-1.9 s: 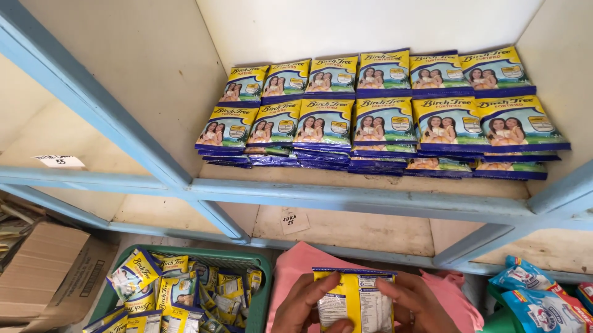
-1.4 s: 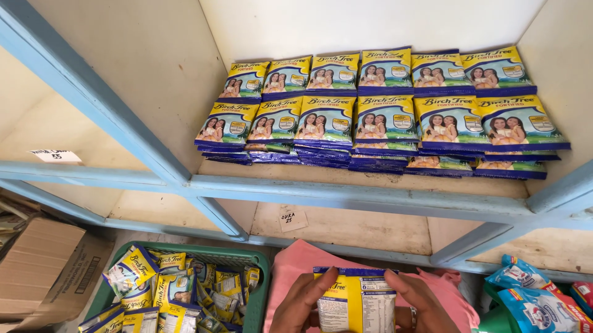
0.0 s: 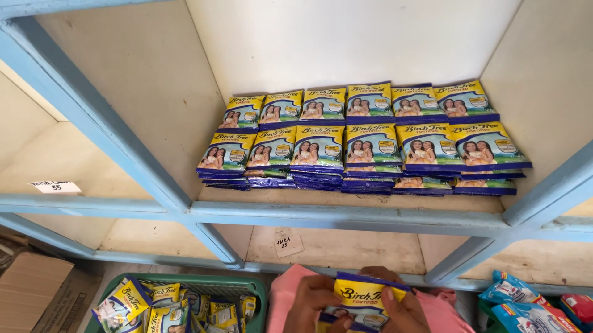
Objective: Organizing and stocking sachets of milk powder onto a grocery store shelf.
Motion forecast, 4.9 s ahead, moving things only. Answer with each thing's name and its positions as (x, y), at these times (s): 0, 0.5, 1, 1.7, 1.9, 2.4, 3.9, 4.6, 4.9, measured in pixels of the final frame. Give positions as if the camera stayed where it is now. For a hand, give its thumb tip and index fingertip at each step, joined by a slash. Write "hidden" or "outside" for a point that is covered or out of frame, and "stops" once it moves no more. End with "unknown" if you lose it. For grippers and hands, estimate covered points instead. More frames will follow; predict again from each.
yellow Birch Tree twin sachet: (361, 310) (325, 292) (316, 289) (346, 276) (345, 277) (319, 241) (277, 129) (275, 125) (275, 125)
left hand: (347, 312)/(334, 296) (327, 300)/(315, 275) (315, 291)/(300, 261) (330, 311)/(331, 278) (326, 318)/(326, 275) (304, 260)/(302, 236) (300, 112)/(292, 95) (227, 296)/(228, 291) outside
right hand: (388, 291)/(369, 273) (344, 321)/(339, 283) (346, 314)/(334, 302) (352, 315)/(347, 272) (351, 315)/(348, 270) unknown

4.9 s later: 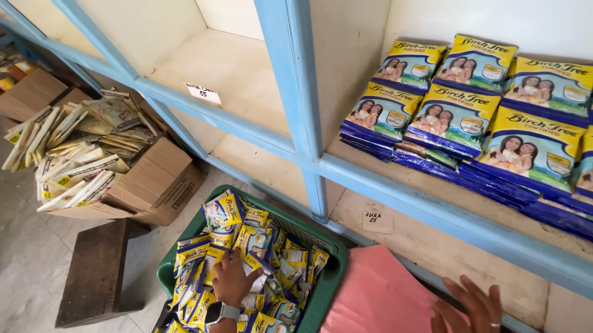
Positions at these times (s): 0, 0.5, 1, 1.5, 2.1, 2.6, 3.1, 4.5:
yellow Birch Tree twin sachet: (252, 248) (263, 231) (387, 309) (414, 320) (421, 324) (469, 303) (455, 309) (394, 64)
left hand: (260, 268)/(239, 247) (273, 240)/(262, 234) (356, 299)/(357, 280) (409, 306)/(410, 292) (411, 296)/(412, 288) outside/(417, 269) outside/(425, 291) (371, 158)/(361, 122)
right hand: (433, 305)/(437, 303) (385, 315)/(388, 302) (416, 279)/(386, 278) (421, 323)/(410, 303) (432, 323)/(450, 301) (476, 308)/(501, 288) (461, 309)/(483, 287) (404, 114)/(411, 50)

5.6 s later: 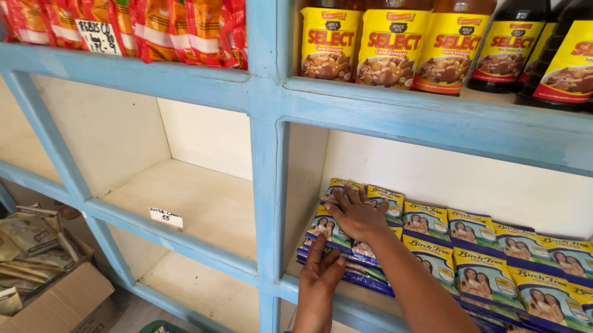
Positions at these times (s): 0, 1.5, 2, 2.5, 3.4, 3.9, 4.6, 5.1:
yellow Birch Tree twin sachet: hidden outside outside outside outside outside (561, 273) (586, 288)
left hand: (342, 261)/(323, 237) outside outside outside outside outside (559, 304)/(566, 248) (564, 286)/(570, 252)

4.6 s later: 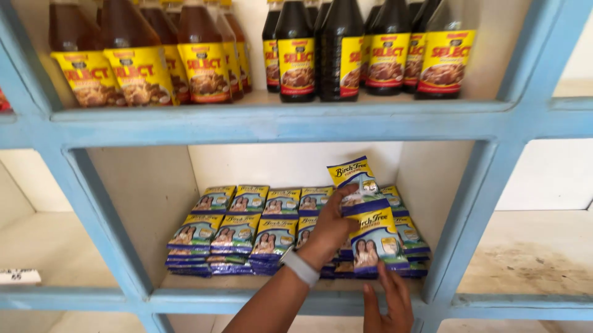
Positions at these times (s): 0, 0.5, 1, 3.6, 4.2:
yellow Birch Tree twin sachet: (365, 207) (391, 213) (392, 216) hidden (388, 216)
left hand: (359, 228)/(359, 188) (379, 216)/(381, 192) (409, 212)/(396, 193) outside outside
right hand: (369, 288)/(382, 268) (381, 263)/(398, 245) (372, 268)/(388, 255) outside outside

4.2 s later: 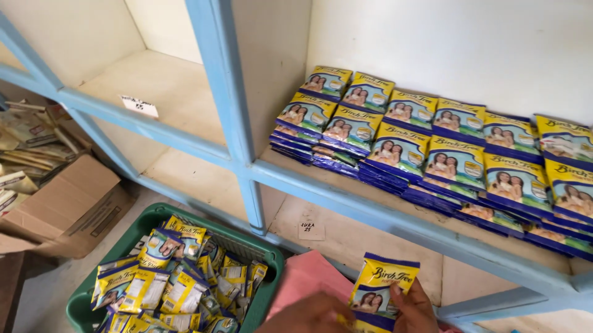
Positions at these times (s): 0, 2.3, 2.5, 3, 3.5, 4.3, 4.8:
yellow Birch Tree twin sachet: (376, 313) (461, 310) (468, 295) (524, 126) (513, 140) (514, 141) (518, 134)
left hand: outside outside/(428, 319) (447, 302)/(496, 279) (500, 125)/(519, 84) (503, 131)/(506, 106) (551, 132)/(538, 103) (561, 136)/(548, 107)
right hand: (395, 286)/(391, 268) (445, 331)/(457, 306) (459, 298)/(486, 275) (530, 207)/(544, 182) (528, 200)/(533, 171) (536, 197)/(538, 173) (532, 190)/(545, 176)

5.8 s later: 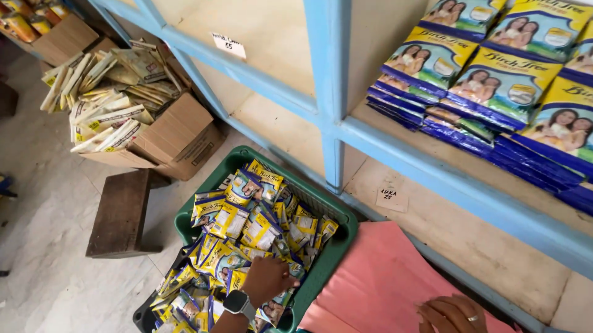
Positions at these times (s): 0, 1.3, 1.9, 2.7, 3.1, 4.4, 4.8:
yellow Birch Tree twin sachet: hidden (458, 291) (457, 301) (458, 330) (480, 315) (471, 278) outside
left hand: (298, 284)/(286, 280) (431, 309)/(429, 270) (432, 321)/(430, 269) (475, 328)/(503, 296) (460, 311)/(475, 309) (475, 302)/(520, 268) outside
right hand: (422, 308)/(422, 306) (461, 306)/(487, 278) (462, 311)/(467, 294) (433, 327)/(445, 305) (460, 322)/(499, 307) (459, 312)/(471, 291) outside

